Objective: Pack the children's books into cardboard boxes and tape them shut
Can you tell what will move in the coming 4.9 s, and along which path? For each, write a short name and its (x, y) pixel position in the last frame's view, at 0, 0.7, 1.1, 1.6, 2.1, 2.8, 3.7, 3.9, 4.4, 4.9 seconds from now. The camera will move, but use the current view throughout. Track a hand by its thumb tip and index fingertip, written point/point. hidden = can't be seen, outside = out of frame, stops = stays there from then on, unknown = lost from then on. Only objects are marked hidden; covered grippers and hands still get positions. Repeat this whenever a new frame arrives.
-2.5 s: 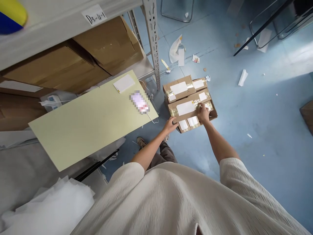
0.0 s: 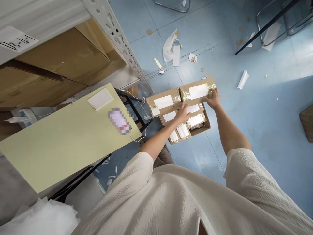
long taped cardboard box with white label: (198, 91) (198, 91) (198, 94) (197, 100) stops
left hand: (191, 113)/(190, 105) (179, 117)/(180, 108) (166, 128)/(167, 119) (118, 151)/(116, 139) (56, 202)/(48, 192) outside outside outside outside outside

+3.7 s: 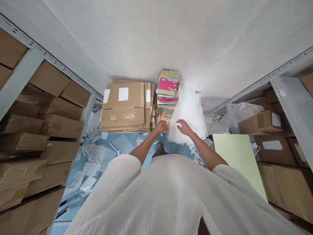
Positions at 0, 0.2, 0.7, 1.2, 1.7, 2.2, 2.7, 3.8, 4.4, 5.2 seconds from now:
small turquoise children's picture book: (167, 118) (167, 118) (166, 120) (167, 119) (166, 111) (196, 122) (227, 150) (239, 164) (240, 164) (248, 161)
left hand: (166, 126)/(166, 122) (166, 125)/(166, 122) (165, 125)/(165, 121) (163, 123)/(164, 122) (159, 114)/(160, 112) (187, 121)/(189, 120) (217, 145)/(219, 141) (232, 160)/(233, 159) (229, 162)/(232, 162) (242, 160)/(242, 160)
right hand: (178, 126)/(175, 122) (172, 127)/(170, 120) (170, 129)/(171, 123) (173, 129)/(173, 123) (178, 122)/(176, 121) (202, 127)/(200, 130) (229, 158)/(227, 158) (232, 171)/(232, 170) (235, 170)/(233, 169) (248, 164)/(243, 164)

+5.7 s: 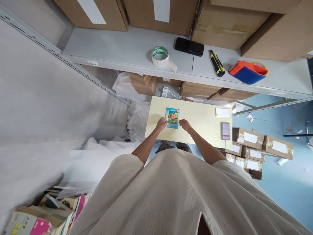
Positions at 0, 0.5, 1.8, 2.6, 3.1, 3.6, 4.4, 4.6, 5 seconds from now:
small turquoise children's picture book: (172, 118) (172, 118) (173, 116) (168, 116) (161, 108) stops
left hand: (168, 122)/(168, 118) (168, 125)/(168, 121) (170, 118)/(170, 115) (165, 131)/(167, 124) (160, 125)/(160, 115) (156, 124)/(157, 114) (174, 120)/(175, 113) (179, 121)/(180, 114) (184, 124)/(185, 118)

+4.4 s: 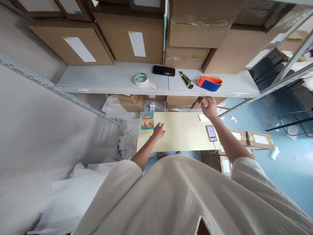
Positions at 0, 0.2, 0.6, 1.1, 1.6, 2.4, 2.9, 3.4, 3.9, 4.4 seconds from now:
orange and blue tape dispenser: (210, 83) (211, 84) (210, 83) (207, 108) (201, 129) (203, 128) stops
left hand: (163, 131)/(164, 124) (168, 131)/(168, 124) (173, 133)/(173, 127) (180, 133)/(179, 129) (179, 140)/(178, 135) (177, 141)/(176, 137) (162, 156)/(160, 150) (142, 186)/(139, 179) (132, 201)/(130, 193) (132, 200)/(130, 192)
right hand: (201, 103)/(201, 97) (210, 92)/(213, 83) (211, 87)/(211, 80) (208, 116)/(207, 111) (200, 134)/(199, 131) (197, 129)/(196, 126) (176, 135)/(174, 134) (150, 161)/(148, 161) (137, 180)/(137, 180) (135, 185)/(135, 184)

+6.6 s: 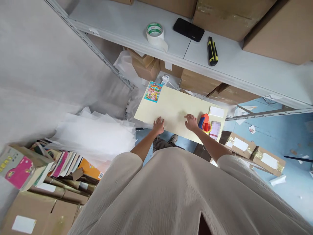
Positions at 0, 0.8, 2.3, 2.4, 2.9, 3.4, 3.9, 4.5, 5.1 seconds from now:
small turquoise children's picture book: (154, 92) (154, 92) (151, 90) (151, 91) (169, 94) (174, 110) (172, 112) (172, 111) (169, 111)
translucent white foam sheet: (171, 113) (166, 112) (164, 112) (164, 112) (163, 113) (168, 110) stops
left hand: (164, 128)/(165, 120) (155, 124)/(159, 117) (151, 114)/(153, 101) (151, 114)/(153, 101) (153, 116)/(157, 110) (161, 118)/(163, 111) (164, 119)/(168, 112) (164, 120)/(169, 111) (164, 118)/(169, 109)
right hand: (186, 122)/(183, 117) (179, 124)/(179, 120) (154, 97)/(156, 96) (155, 98)/(157, 97) (173, 102)/(173, 101) (176, 117)/(178, 117) (179, 119)/(179, 117) (184, 121)/(188, 119) (172, 116)/(173, 113)

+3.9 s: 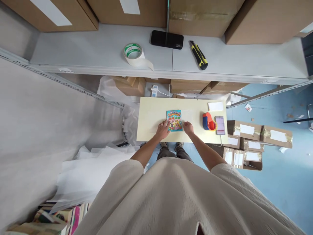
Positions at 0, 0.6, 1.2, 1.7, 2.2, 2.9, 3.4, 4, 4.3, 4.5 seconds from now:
small turquoise children's picture book: (175, 121) (174, 120) (171, 121) (172, 119) (172, 119) (159, 121) (158, 121) (160, 120) (158, 119) (155, 116)
translucent white foam sheet: (170, 120) (171, 120) (171, 119) (172, 119) (172, 119) (159, 119) (158, 120) (159, 119) (157, 118) (155, 115)
left hand: (169, 131)/(169, 121) (169, 132)/(170, 120) (168, 129)/(170, 118) (169, 128)/(173, 121) (176, 126)/(174, 122) (155, 125)/(157, 126) (152, 126)/(152, 123) (155, 125)/(154, 122) (154, 124)/(152, 119) (152, 122)/(148, 116)
right hand: (183, 125)/(183, 123) (189, 126)/(192, 122) (176, 125)/(175, 121) (173, 127)/(172, 122) (178, 121)/(178, 123) (160, 119)/(159, 123) (157, 121)/(155, 123) (166, 125)/(167, 124) (163, 124)/(164, 123) (160, 122)/(161, 120)

